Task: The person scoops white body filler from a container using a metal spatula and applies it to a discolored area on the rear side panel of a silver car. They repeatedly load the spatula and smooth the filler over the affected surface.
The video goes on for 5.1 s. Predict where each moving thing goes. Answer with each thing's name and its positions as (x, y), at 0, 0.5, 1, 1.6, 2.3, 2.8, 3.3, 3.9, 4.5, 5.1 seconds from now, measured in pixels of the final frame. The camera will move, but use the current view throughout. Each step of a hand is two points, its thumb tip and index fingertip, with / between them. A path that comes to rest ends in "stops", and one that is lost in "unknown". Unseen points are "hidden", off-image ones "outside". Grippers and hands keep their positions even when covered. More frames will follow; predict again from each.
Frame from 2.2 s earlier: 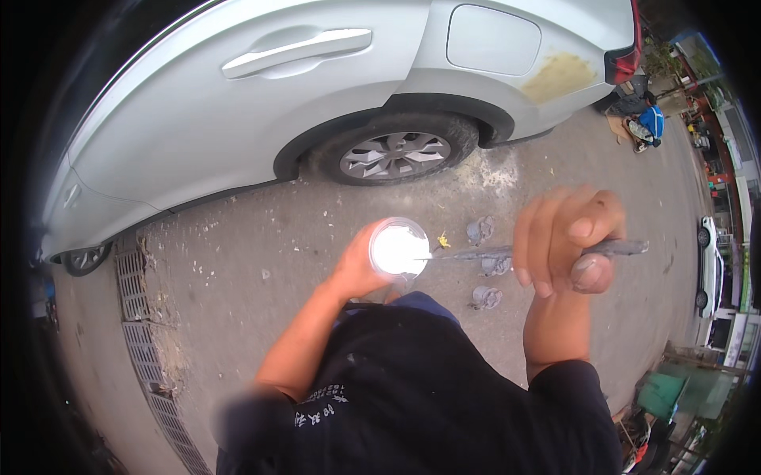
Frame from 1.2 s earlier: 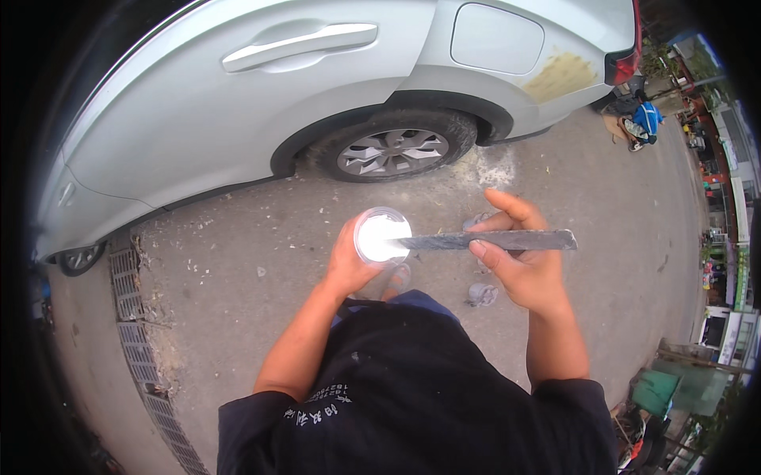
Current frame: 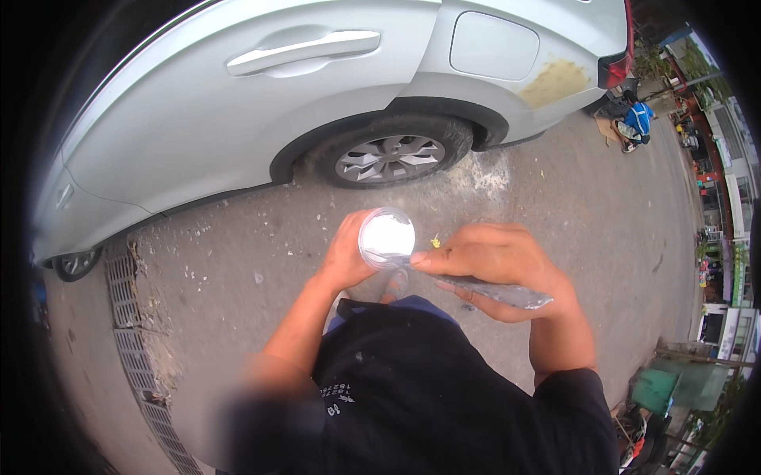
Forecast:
clear plastic cup of white paint: (386, 239) (386, 239) (384, 236) (382, 234) (379, 239) (375, 234) (368, 232) (372, 236) (370, 241) (376, 240)
long flat metal spatula: (464, 284) (506, 232) (472, 283) (462, 282) (476, 292) (498, 230) (494, 242) (484, 216) (469, 235) (467, 235)
left hand: (393, 256)/(383, 213) (390, 257)/(380, 216) (395, 257)/(387, 216) (394, 253)/(383, 215) (390, 256)/(378, 215) (383, 251)/(369, 209) (385, 251)/(366, 212) (391, 253)/(365, 212) (391, 258)/(367, 219) (395, 260)/(376, 219)
right hand: (465, 275)/(445, 245) (503, 256)/(498, 217) (475, 283)/(458, 263) (472, 273)/(452, 248) (474, 293)/(449, 277) (503, 245)/(492, 218) (515, 250)/(520, 215) (537, 209)/(537, 181) (536, 232)/(536, 213) (528, 231)/(529, 213)

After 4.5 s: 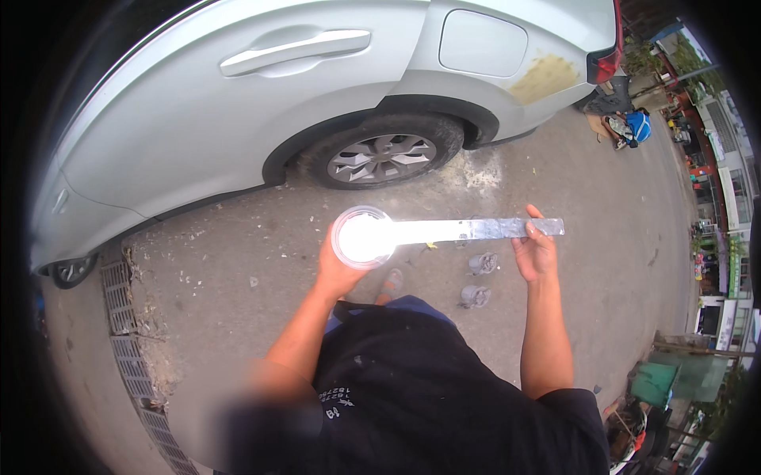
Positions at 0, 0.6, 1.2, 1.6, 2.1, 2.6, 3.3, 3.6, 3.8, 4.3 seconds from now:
clear plastic cup of white paint: (363, 237) (369, 237) (360, 238) (368, 243) (398, 262) (446, 317) (461, 320) (458, 314) (449, 309) (430, 293)
long flat metal spatula: (461, 230) (460, 230) (466, 230) (478, 249) (500, 292) (502, 333) (522, 339) (527, 332) (522, 328) (529, 321)
left hand: (384, 254)/(359, 216) (388, 256)/(368, 216) (381, 258)/(364, 220) (385, 267)/(373, 227) (414, 287)/(398, 243) (456, 337)/(450, 294) (469, 340)/(463, 298) (466, 335)/(461, 292) (462, 330)/(454, 287) (444, 321)/(435, 277)
right hand: (528, 224)/(528, 206) (520, 224)/(521, 206) (531, 228)/(534, 206) (538, 258)/(551, 223) (563, 315)/(565, 275) (550, 355)/(554, 330) (566, 363)/(571, 340) (576, 355)/(582, 327) (570, 352)/(575, 328) (571, 351)/(578, 327)

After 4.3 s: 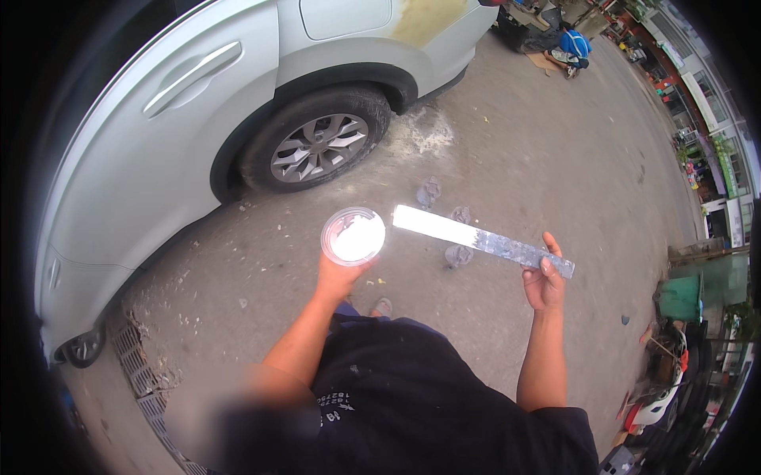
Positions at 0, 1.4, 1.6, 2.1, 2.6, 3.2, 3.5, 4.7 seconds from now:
clear plastic cup of white paint: (353, 236) (356, 233) (364, 232) (364, 237) (362, 249) (354, 259) (333, 256) (317, 227)
long flat metal spatula: (482, 240) (477, 234) (473, 237) (455, 245) (497, 244) (471, 264) (337, 257) (297, 218)
left hand: (377, 261)/(355, 220) (378, 258)/(354, 210) (386, 259)/(362, 211) (391, 260)/(361, 216) (386, 270)/(359, 226) (369, 277)/(345, 236) (342, 275)/(327, 232) (325, 242)/(314, 206)
right hand: (544, 259)/(545, 232) (554, 263)/(554, 223) (548, 266)/(545, 220) (529, 258)/(523, 220) (558, 261)/(558, 232) (535, 276)/(541, 220) (346, 270)/(326, 203) (311, 218)/(281, 164)

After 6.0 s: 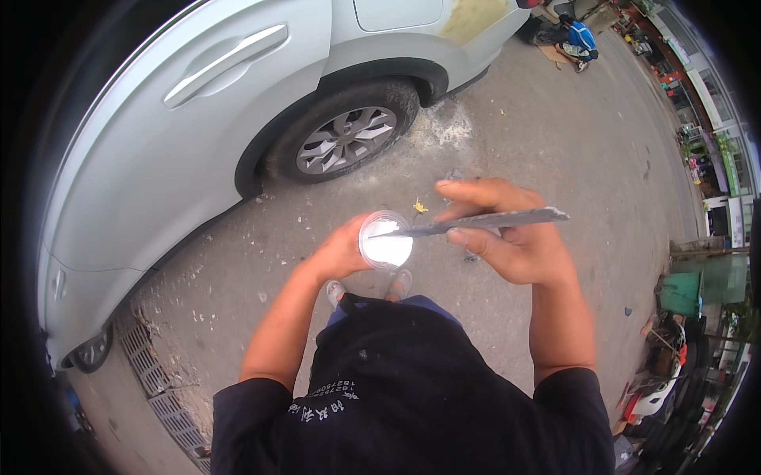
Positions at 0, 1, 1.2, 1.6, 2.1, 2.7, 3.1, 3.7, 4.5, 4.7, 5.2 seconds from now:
clear plastic cup of white paint: (385, 241) (383, 239) (373, 242) (342, 233) (310, 200) (350, 121) (333, 95) (303, 89) (275, 86) (296, 95) (316, 98)
long flat metal spatula: (464, 223) (473, 242) (488, 249) (431, 225) (409, 157) (425, 52) (404, 16) (372, 30) (361, 45) (375, 51) (383, 62)
left hand: (389, 262)/(391, 219) (391, 256)/(378, 214) (382, 257)/(367, 215) (351, 248)/(329, 206) (323, 215)/(292, 176) (362, 137)/(334, 104) (344, 107)/(313, 78) (315, 99)/(283, 75) (295, 89)/(257, 83) (314, 100)/(280, 92) (333, 104)/(298, 96)
right hand: (465, 241)/(453, 192) (456, 266)/(438, 222) (481, 271)/(470, 235) (435, 243)/(426, 193) (429, 153)/(440, 113) (429, 64)/(412, 29) (414, 12)/outside (388, 14)/(390, 2) (404, 15)/(401, 8) (416, 23)/(414, 12) (430, 40)/(427, 29)

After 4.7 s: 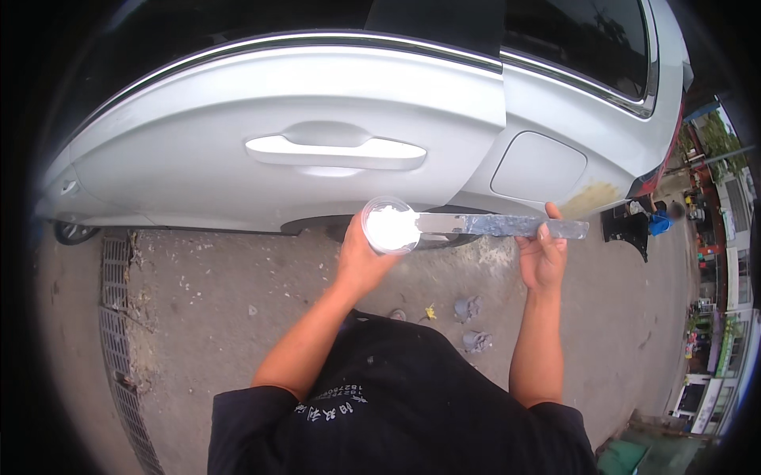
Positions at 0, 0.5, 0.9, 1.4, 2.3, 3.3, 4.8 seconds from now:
clear plastic cup of white paint: (390, 226) (405, 230) (410, 231) (420, 223) (442, 204) (447, 162) (435, 248)
long flat metal spatula: (487, 224) (485, 225) (487, 222) (492, 218) (543, 193) (535, 171) (513, 196)
left hand: (405, 247)/(375, 206) (418, 251)/(390, 212) (423, 252)/(393, 216) unknown
right hand: (542, 226)/(547, 203) (539, 233)/(543, 213) (537, 228)/(540, 210) (542, 223)/(543, 203) (581, 188)/(581, 161) (605, 183)/(604, 162) (521, 186)/(504, 158)

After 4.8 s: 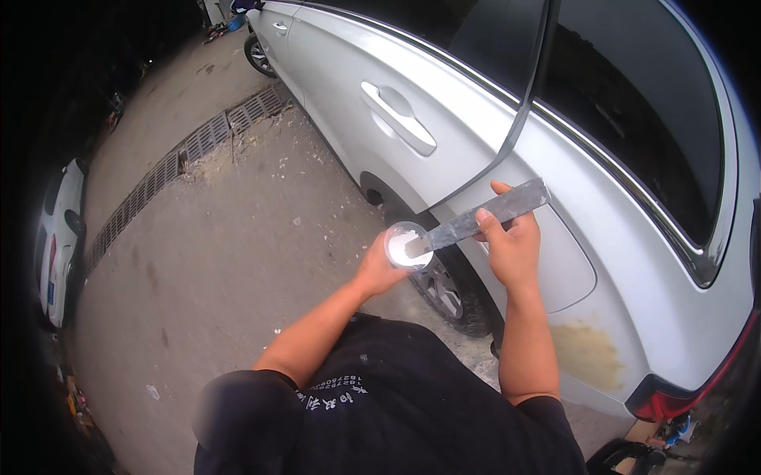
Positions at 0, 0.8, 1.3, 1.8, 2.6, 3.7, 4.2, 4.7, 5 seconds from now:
clear plastic cup of white paint: (408, 247) (426, 231) (428, 233) (431, 237) (402, 313) (342, 406) (361, 388) (381, 359) (379, 349)
long flat metal spatula: (473, 221) (509, 190) (509, 188) (511, 189) (443, 211) (370, 367) (379, 363) (388, 336) (388, 323)
left hand: (415, 267)/(402, 228) (437, 253)/(418, 215) (437, 255)/(419, 216) (439, 259)/(422, 220) (392, 330)/(424, 298) (333, 416)/(362, 405) (356, 398)/(378, 385) (376, 370)/(394, 355) (375, 360)/(391, 342)
right hand: (482, 212)/(490, 188) (546, 168)/(554, 147) (545, 163)/(551, 139) (547, 163)/(551, 139) (433, 226)/(461, 192) (272, 444)/(275, 444) (320, 424)/(325, 425) (335, 425)/(335, 432) (341, 419)/(339, 424)

